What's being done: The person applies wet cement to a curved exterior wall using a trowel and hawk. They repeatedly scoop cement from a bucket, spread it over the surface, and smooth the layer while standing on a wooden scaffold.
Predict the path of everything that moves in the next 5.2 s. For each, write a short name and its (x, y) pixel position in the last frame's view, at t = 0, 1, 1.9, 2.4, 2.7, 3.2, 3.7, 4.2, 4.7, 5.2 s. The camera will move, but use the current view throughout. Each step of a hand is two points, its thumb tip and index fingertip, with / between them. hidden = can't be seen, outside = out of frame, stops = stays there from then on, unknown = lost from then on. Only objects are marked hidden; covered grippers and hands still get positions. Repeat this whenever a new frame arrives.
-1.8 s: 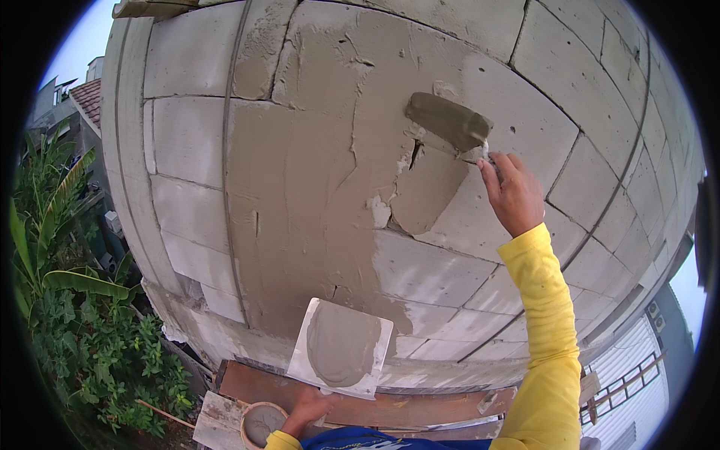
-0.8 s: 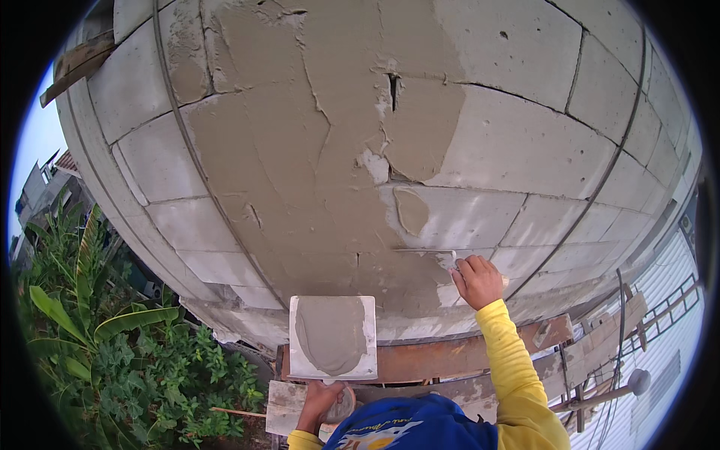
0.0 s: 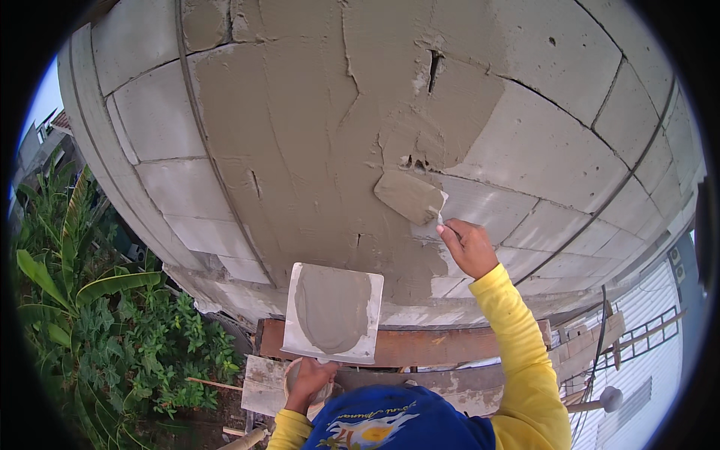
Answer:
steel trowel: (417, 202) (431, 312) (453, 248) (539, 145) (496, 205) (541, 91) (460, 304) (482, 289) (500, 149) (518, 112)
square white plastering hawk: (333, 313) (410, 304) (358, 319) (360, 316) (368, 310) (389, 297) (402, 273) (414, 275) (408, 298) (345, 320)
left hand: (338, 363)/(337, 362) (412, 357)/(405, 345) (375, 365)/(364, 349) (374, 360)/(364, 344) (380, 363)/(375, 351) (392, 351)/(386, 341) (410, 336)/(402, 320) (420, 338)/(410, 320) (414, 355)/(401, 332) (363, 372)/(352, 359)
right hand: (440, 230)/(446, 231) (451, 326)/(457, 314) (470, 268)/(476, 261) (543, 185)/(532, 190) (504, 237)/(498, 242) (547, 136)/(537, 149) (485, 323)/(487, 315) (497, 303)/(502, 293) (520, 188)/(522, 184) (549, 137)/(554, 136)

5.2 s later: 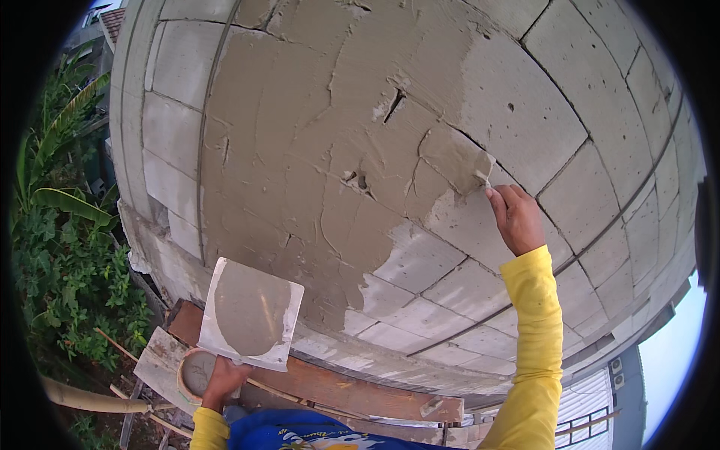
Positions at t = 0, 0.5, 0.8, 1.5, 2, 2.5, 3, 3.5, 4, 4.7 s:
steel trowel: (466, 166) (481, 224) (365, 344) (374, 331) (390, 349) (451, 198) (577, 91) (507, 71) (518, 183) (215, 358)
square white plastering hawk: (252, 314) (282, 320) (326, 352) (323, 349) (312, 321) (310, 325) (286, 326) (261, 319) (161, 360) (198, 431)
left hand: (253, 369)/(246, 354) (266, 376)/(270, 368) (289, 390)/(294, 370) (285, 380)/(293, 349) (281, 367)/(286, 331) (281, 368)/(285, 338) (264, 372)/(262, 342) (246, 372)/(243, 348) (191, 401)/(187, 396) (219, 445)/(218, 448)
right hand: (488, 193)/(495, 197) (478, 268)/(478, 271) (393, 333)/(390, 326) (417, 349)/(412, 338) (424, 345)/(421, 334) (459, 245)/(472, 232) (580, 129)/(573, 133) (532, 112)/(534, 112) (508, 227)/(509, 224) (222, 364)/(226, 361)

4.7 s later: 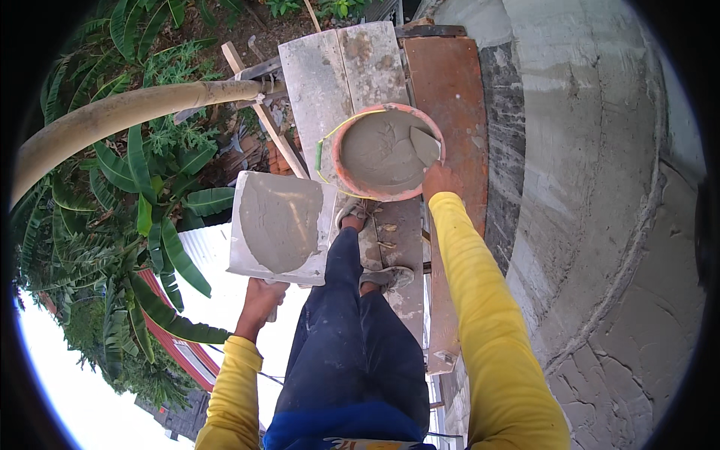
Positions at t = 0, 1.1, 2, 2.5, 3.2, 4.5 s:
steel trowel: (428, 150) (432, 196) (403, 159) (463, 251) (522, 381) (537, 387)
square white plastering hawk: (281, 227) (366, 221) (311, 207) (404, 245) (453, 342) (461, 387)
left hand: (289, 283)/(284, 274) (321, 254)/(331, 217) (286, 257)/(283, 224) (351, 282)/(361, 240) (378, 381)/(415, 336) (404, 416)/(422, 395)
right hand: (427, 171)/(435, 170) (459, 185)/(448, 169) (427, 188)/(433, 181) (486, 228)/(484, 218) (521, 408)/(514, 404) (514, 404)/(519, 397)

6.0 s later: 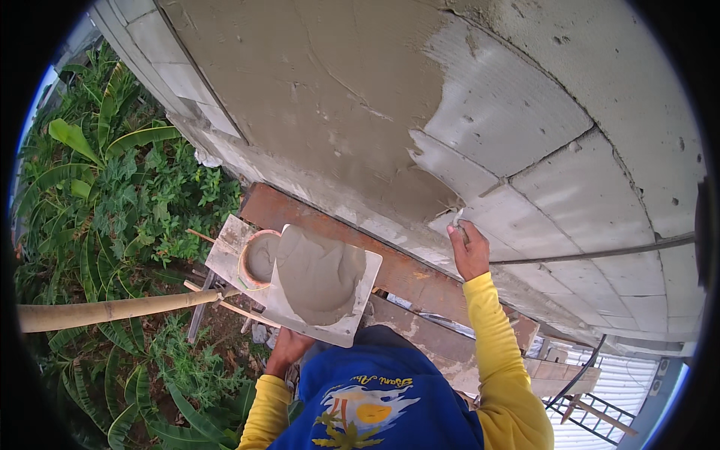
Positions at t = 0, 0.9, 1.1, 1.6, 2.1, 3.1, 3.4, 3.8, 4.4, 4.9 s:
steel trowel: (444, 202) (449, 178) (489, 159) (479, 129) (586, 161) (466, 238) (471, 228) (519, 167) (586, 140) (481, 184)
square white plastering hawk: (322, 285) (360, 247) (332, 254) (307, 235) (323, 233) (386, 250) (336, 255) (328, 243) (338, 235) (338, 247)
left hand: (319, 331)/(315, 314) (347, 302)/(341, 277) (326, 307)/(321, 284) (298, 285)/(295, 275) (307, 290)/(307, 271) (365, 303)/(363, 283) (329, 304)/(326, 294) (315, 295)/(314, 285) (315, 289)/(311, 269) (320, 300)/(318, 274)
right hand: (452, 229)/(458, 223) (462, 218)/(472, 208) (483, 212)/(492, 204) (484, 187)/(497, 181) (574, 219)/(563, 216) (478, 265)/(487, 260) (479, 258)/(488, 253) (525, 216)/(533, 214) (585, 196)/(571, 200) (488, 221)/(501, 218)

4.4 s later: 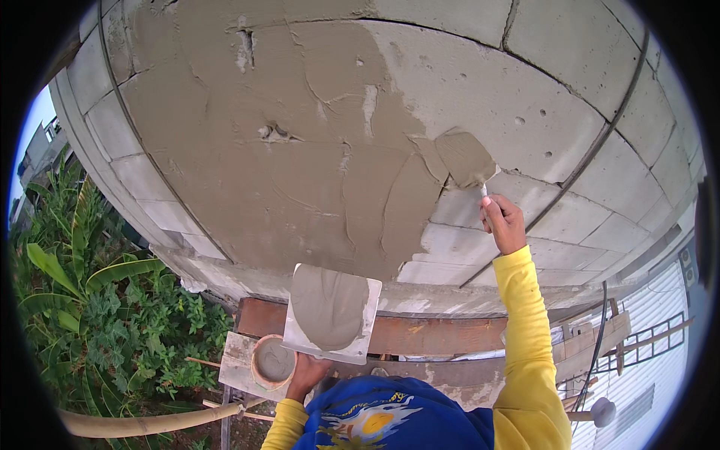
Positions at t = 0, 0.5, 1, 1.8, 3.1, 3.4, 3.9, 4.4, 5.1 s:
steel trowel: (470, 164) (417, 232) (455, 93) (426, 175) outside (523, 17) (487, 177) outside (483, 100)
square white plastering hawk: (332, 313) (335, 320) (356, 297) (370, 250) (353, 290) (342, 291) (363, 298) (372, 295) (370, 287)
left hand: (329, 360)/(320, 347) (336, 364)/(327, 346) (351, 348)/(347, 330) (360, 317)/(353, 290) (347, 344)/(343, 326) (336, 341)/(334, 334) (352, 349)/(350, 346) (361, 348)/(358, 344) (354, 334)/(353, 325)
right hand: (485, 201)/(479, 209) (432, 254)/(441, 248) (487, 131)/(485, 149) (451, 216)/(462, 207) outside (542, 64)/(526, 78) (512, 202)/(522, 194) outside/(575, 16) (506, 135)/(508, 155)

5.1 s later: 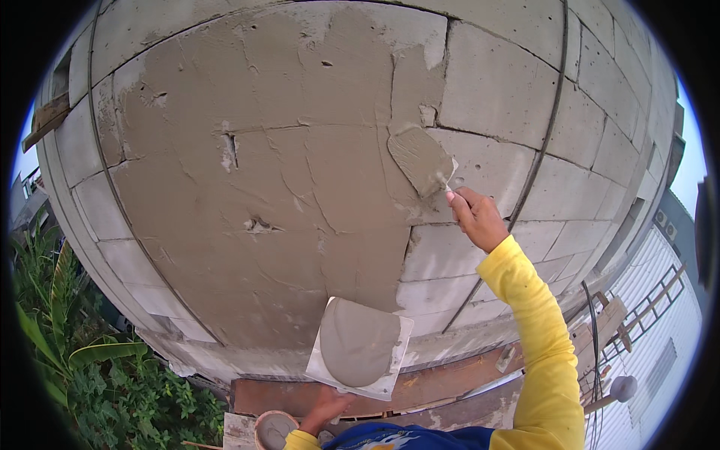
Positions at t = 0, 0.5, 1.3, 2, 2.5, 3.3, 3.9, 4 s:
steel trowel: (428, 169) (444, 331) (465, 159) (461, 223) (480, 18) (429, 352) (495, 180) (502, 126)
square white plastering hawk: (360, 349) (381, 338) (393, 343) (389, 343) (393, 338) (398, 315) (417, 322) (405, 331)
left hand: (354, 393)/(351, 385) (378, 389)/(369, 374) (391, 391)/(386, 383) (386, 391)/(381, 383) (387, 387)/(384, 381) (396, 374)/(390, 358) (410, 372)/(403, 357) (399, 380)/(393, 373)
right hand: (450, 194)/(456, 209) (464, 350)/(467, 338) (490, 193)/(496, 185) (488, 237)/(492, 226) (507, 52)/(513, 55) (458, 358)/(459, 343) (515, 212)/(524, 205) (523, 159)/(530, 154)

